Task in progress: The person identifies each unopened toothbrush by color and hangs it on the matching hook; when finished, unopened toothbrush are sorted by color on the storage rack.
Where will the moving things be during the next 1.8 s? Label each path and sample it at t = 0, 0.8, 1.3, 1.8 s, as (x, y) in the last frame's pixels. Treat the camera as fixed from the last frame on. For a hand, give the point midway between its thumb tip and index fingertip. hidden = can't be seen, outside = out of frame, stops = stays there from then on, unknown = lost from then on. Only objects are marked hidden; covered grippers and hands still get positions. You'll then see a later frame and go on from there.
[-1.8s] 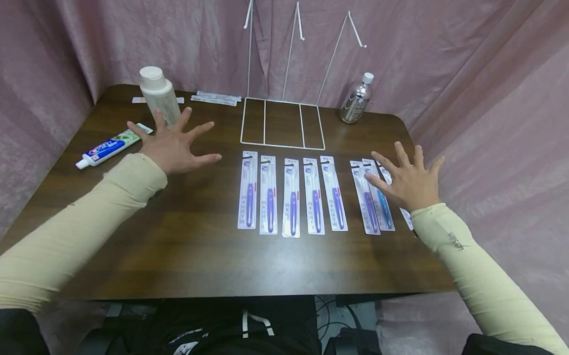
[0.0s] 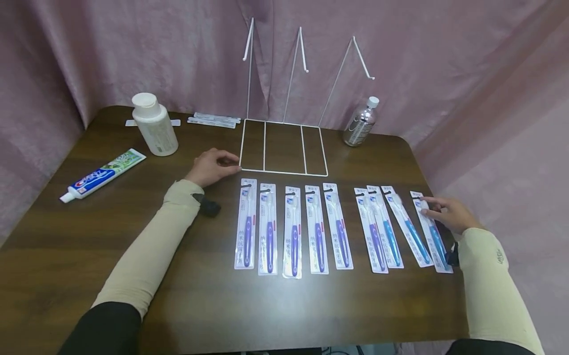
packaged blue toothbrush: hidden (405, 165) (357, 126) (339, 91)

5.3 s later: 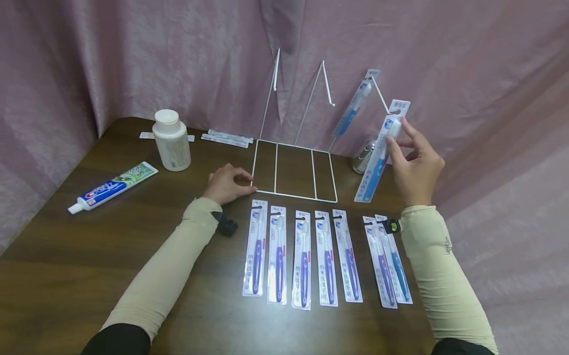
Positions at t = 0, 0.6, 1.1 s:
packaged blue toothbrush: (382, 151) (362, 137) (352, 115)
right hand: (393, 129) (373, 118) (365, 96)

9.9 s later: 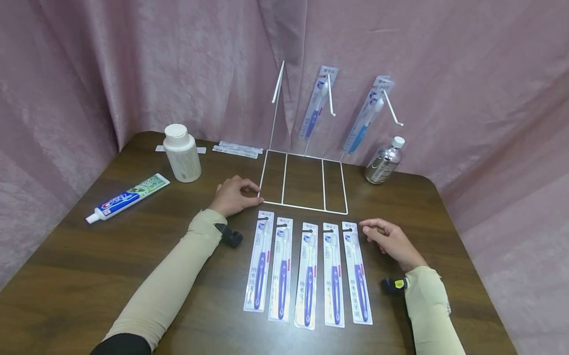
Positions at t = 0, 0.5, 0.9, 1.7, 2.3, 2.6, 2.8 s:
packaged purple toothbrush: (357, 272) (358, 274) (360, 273) (342, 167) (315, 148) (316, 122) (315, 116)

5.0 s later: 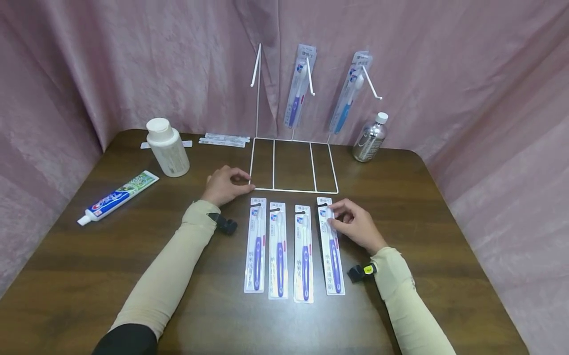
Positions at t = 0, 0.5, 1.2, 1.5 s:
packaged purple toothbrush: (331, 247) (321, 167) (305, 140) (300, 120)
right hand: (325, 215) (325, 144) (310, 116) (306, 101)

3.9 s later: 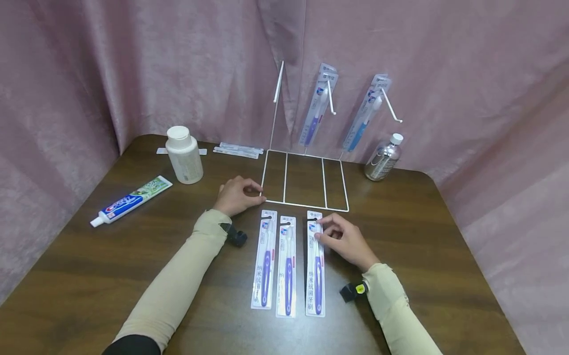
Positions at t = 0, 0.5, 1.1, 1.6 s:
packaged purple toothbrush: (316, 263) (327, 173) (318, 134) (319, 117)
right hand: (314, 228) (333, 152) (325, 117) (323, 103)

